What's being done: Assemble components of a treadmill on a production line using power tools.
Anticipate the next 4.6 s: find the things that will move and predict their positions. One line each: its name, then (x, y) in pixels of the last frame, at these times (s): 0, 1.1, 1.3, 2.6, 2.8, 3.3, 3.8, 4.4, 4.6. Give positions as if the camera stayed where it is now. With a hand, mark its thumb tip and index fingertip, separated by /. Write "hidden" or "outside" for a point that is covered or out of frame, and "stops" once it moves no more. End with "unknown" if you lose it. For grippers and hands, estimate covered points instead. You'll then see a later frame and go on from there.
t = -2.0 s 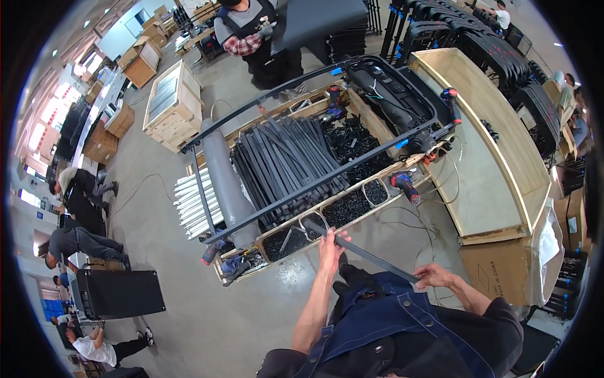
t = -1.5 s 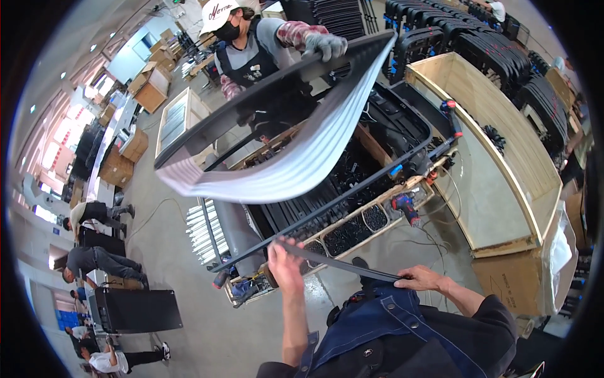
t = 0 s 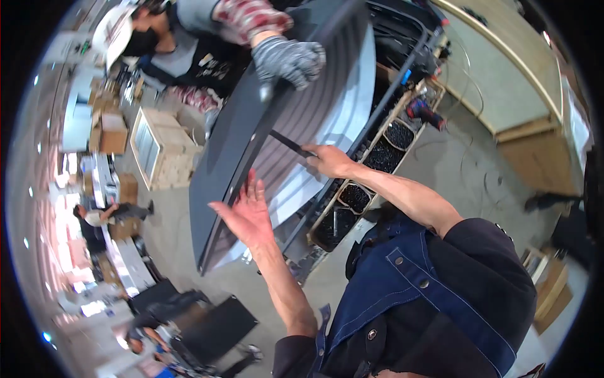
black foam strip: (291, 145) (279, 141) (288, 145) hidden hidden hidden hidden hidden hidden
large dark grey curved panel: (274, 132) (276, 122) (275, 126) (284, 136) (290, 138) (291, 138) (294, 137) (308, 133) (306, 130)
left hand: (227, 191)/(234, 172) (214, 191)/(221, 177) (226, 193)/(232, 184) (283, 220)/(291, 213) (289, 227)/(297, 223) (316, 217)/(321, 214) (299, 240)/(297, 223) (289, 234)/(289, 227) (287, 236)/(288, 228)
right hand: (309, 159)/(303, 145) (300, 161)/(294, 147) (303, 157)/(299, 150) (384, 37)/(384, 42) (392, 39)/(399, 44) (404, 61)/(398, 44) (415, 63)/(400, 48) (414, 64)/(403, 53) (413, 65)/(402, 54)

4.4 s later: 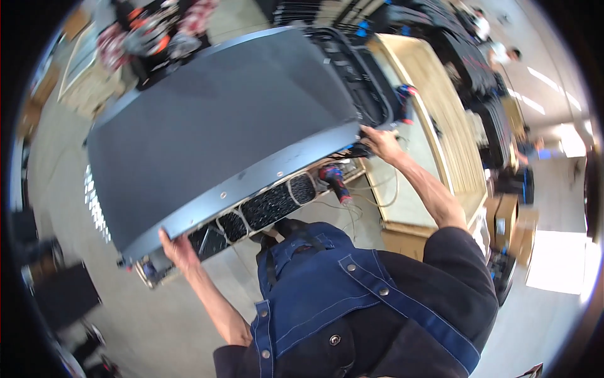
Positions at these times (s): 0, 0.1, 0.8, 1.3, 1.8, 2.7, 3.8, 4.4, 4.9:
large dark grey curved panel: (226, 137) (226, 134) (209, 135) stops
black pneumatic screwdriver: hidden hidden (397, 142) (388, 146) (446, 158) (317, 172) (298, 170) (225, 179) (200, 166)
left hand: (160, 231)/(162, 222) (158, 232)/(161, 222) (250, 257)/(254, 262) (262, 277)/(260, 281) (219, 245)/(213, 249) (221, 246)/(220, 238) (254, 215)/(251, 209) (227, 194)/(243, 191) (198, 211)/(209, 211)
right hand: (364, 142)/(362, 128) (363, 142)/(361, 128) (393, 153)/(398, 149) (384, 148)/(387, 146) (464, 152)/(457, 150) (322, 163)/(311, 138) (302, 150)/(296, 133) (222, 191)/(210, 166) (204, 188)/(185, 171)

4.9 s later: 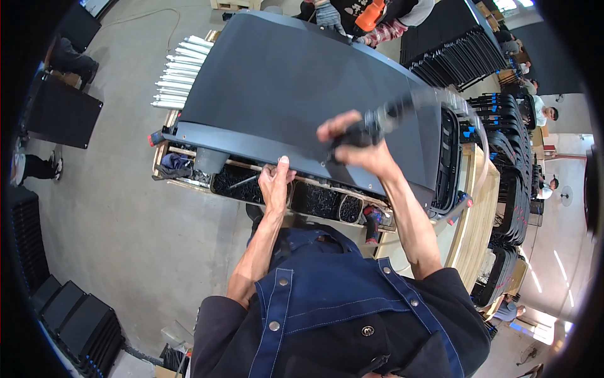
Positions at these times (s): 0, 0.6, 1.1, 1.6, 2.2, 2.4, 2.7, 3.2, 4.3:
black pneumatic screwdriver: (363, 132) (355, 153) (358, 161) (358, 161) (358, 161) (358, 161) (358, 161) (358, 161) (356, 156)
small silver wrench: (243, 182) (243, 182) (262, 183) (263, 182) (280, 249) (310, 254) (331, 257) (317, 217) (316, 199)
left hand: (283, 156)/(284, 163) (284, 159)/(285, 165) (256, 183)/(252, 179) (251, 185)/(253, 172) (283, 214)/(287, 218) (307, 221)/(306, 217) (329, 228)/(324, 221) (329, 216)/(321, 211) (323, 167)/(320, 164)
right hand: (337, 147)/(335, 122) (330, 166)/(328, 144) (325, 196)/(331, 186) (281, 202)/(281, 195) (300, 204)/(295, 202) (322, 212)/(316, 207) (344, 221)/(335, 219) (335, 213)/(327, 214) (338, 165)/(347, 141)

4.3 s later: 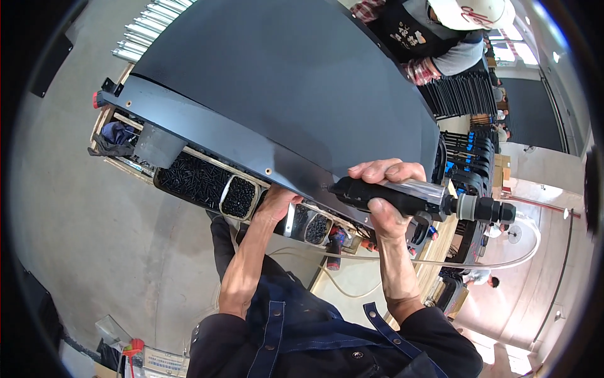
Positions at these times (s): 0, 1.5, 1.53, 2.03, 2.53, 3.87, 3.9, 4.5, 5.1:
black pneumatic screwdriver: (396, 198) (391, 199) (390, 197) (384, 205) (437, 211) (385, 252) stops
orange pneumatic screwdriver: hidden hidden hidden hidden hidden (386, 249) (386, 249) (359, 256) (396, 300)
small silver wrench: (290, 219) (305, 215) (306, 215) (237, 194) (186, 178) stops
left hand: (306, 182)/(302, 176) (302, 177)/(301, 177) (301, 176)/(299, 175) (278, 197)/(273, 186) (272, 184)/(272, 180) (254, 239)/(249, 241) (255, 233)/(249, 234) (278, 220)/(273, 205) (273, 209)/(269, 206)
right hand: (370, 206)/(392, 175) (374, 216)/(388, 178) (375, 216)/(389, 176) (348, 203)/(379, 180) (456, 202)/(465, 180) (377, 271)/(371, 266) (372, 270)/(368, 264) (354, 247)/(360, 244) (411, 309)/(404, 299)

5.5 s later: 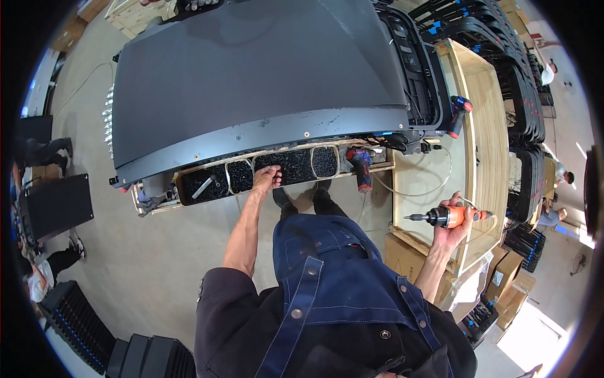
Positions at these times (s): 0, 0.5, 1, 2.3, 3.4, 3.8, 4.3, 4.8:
orange pneumatic screwdriver: (451, 217) (432, 200) (429, 171) (450, 105) (434, 121) (436, 111) (450, 150) (409, 150)
left hand: (276, 165)/(280, 168) (289, 172)/(296, 167) (340, 178)/(345, 178) (378, 133)/(384, 136) (381, 165)/(389, 164) (386, 166)/(396, 170) (353, 157)/(365, 155) (322, 142)/(335, 144)
right hand: (470, 210)/(463, 197) (431, 198)/(442, 172) (437, 164)/(439, 145) (435, 96)/(444, 86) (417, 119)/(424, 103) (419, 116)/(426, 98) (455, 148)/(457, 125) (399, 144)/(414, 120)

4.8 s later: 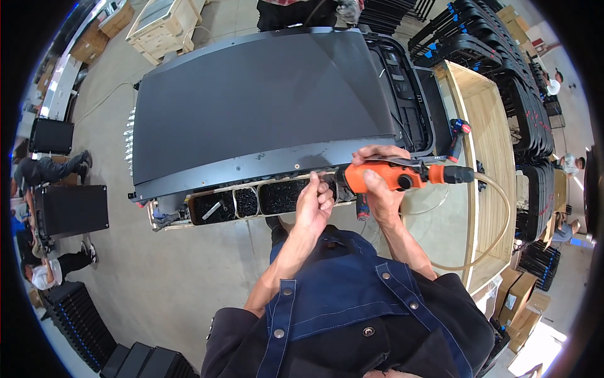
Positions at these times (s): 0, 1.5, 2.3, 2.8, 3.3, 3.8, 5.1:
orange pneumatic screwdriver: (385, 177) (317, 167) (182, 180) (189, 177) (164, 188) (135, 192) (173, 208)
left hand: (311, 173)/(324, 175) (250, 192)/(261, 193) (214, 185)/(226, 187) (203, 209)/(213, 204) (177, 205)/(185, 205) (152, 203)/(160, 202) (194, 211)/(202, 216)
right hand: (369, 172)/(384, 149) (310, 162)/(319, 136) (175, 184)/(169, 166) (185, 181)/(176, 167) (159, 189)/(161, 159) (132, 193)/(134, 168) (167, 207)/(173, 190)

